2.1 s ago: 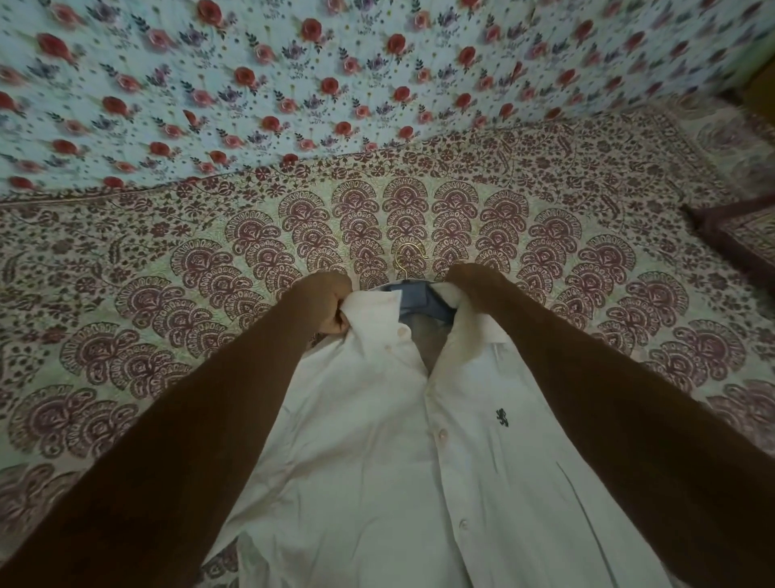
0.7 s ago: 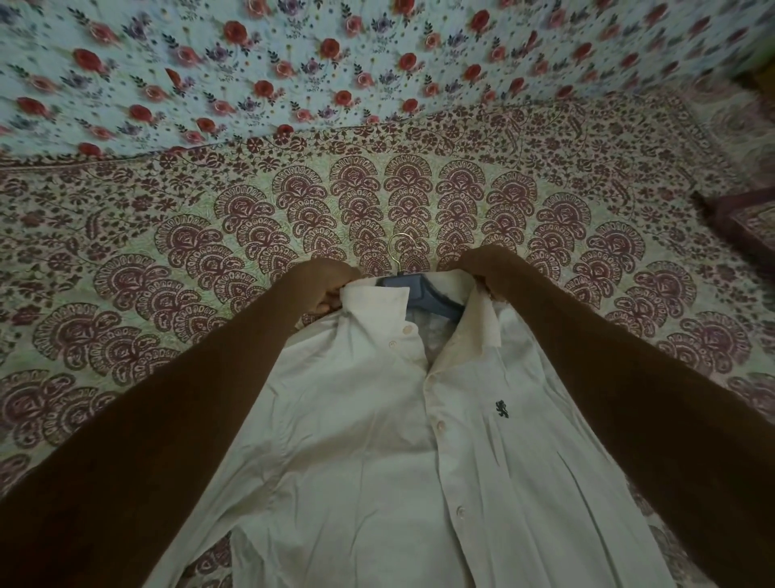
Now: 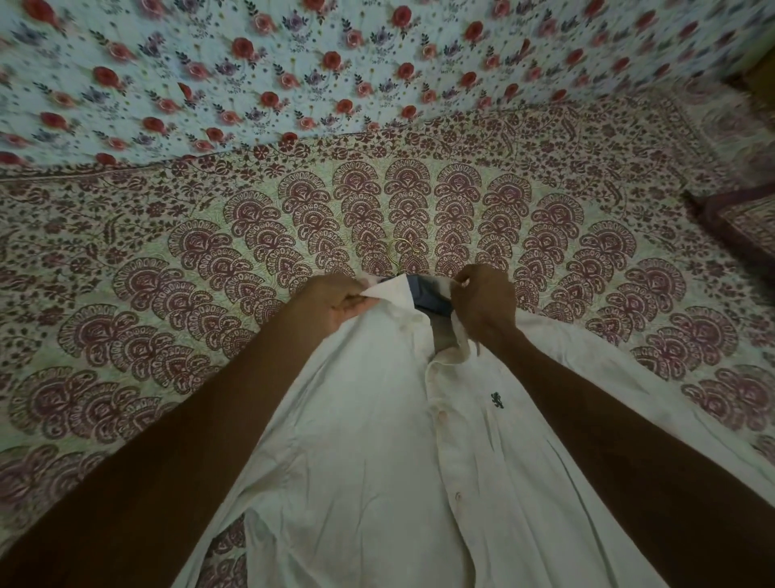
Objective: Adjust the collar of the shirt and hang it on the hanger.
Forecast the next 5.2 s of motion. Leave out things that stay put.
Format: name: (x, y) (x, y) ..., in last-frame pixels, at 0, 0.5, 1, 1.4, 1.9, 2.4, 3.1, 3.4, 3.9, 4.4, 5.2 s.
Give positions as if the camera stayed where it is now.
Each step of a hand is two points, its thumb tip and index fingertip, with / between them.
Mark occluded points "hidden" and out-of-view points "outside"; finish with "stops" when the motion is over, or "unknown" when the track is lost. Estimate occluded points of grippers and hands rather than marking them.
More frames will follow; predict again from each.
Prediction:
white button-up shirt: (434, 461) (438, 466) (437, 465) (438, 467) (441, 467) (438, 457) (422, 446) (425, 445) (427, 445) (446, 511) hidden
dark blue hanger with metal hook: (423, 292) (423, 292) (423, 292) (423, 292) (423, 292) (411, 292) (394, 256) (396, 254) (402, 251) (474, 195) hidden
left hand: (369, 291)/(368, 285) (384, 331)/(400, 294) (412, 321)/(398, 322) (406, 312)/(405, 306) (402, 301)/(403, 307) (386, 294)/(387, 289) (395, 284)/(361, 261) (374, 299)/(364, 273) (374, 300)/(362, 270) (383, 302)/(363, 256) unknown
right hand: (462, 284)/(459, 289) (471, 337)/(437, 313) (430, 323)/(431, 307) (417, 320)/(420, 300) (428, 326)/(432, 310) (418, 300)/(426, 280) (396, 219)/(394, 226) (398, 219)/(404, 232) (415, 282)/(414, 242) (455, 276)/(451, 217) unknown

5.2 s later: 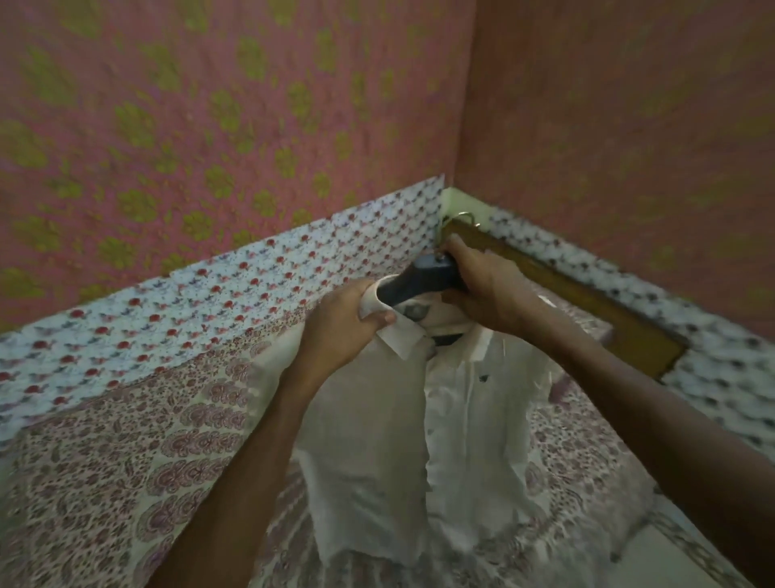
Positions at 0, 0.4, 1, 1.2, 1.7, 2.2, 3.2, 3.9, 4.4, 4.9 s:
white button-up shirt: (418, 430) (532, 429) outside outside hidden hidden hidden hidden hidden hidden
dark blue hanger with metal hook: (427, 274) outside hidden hidden hidden hidden hidden hidden hidden hidden
left hand: (394, 312)/(386, 286) (664, 281)/(655, 220) outside unknown
right hand: (442, 292)/(440, 254) outside unknown

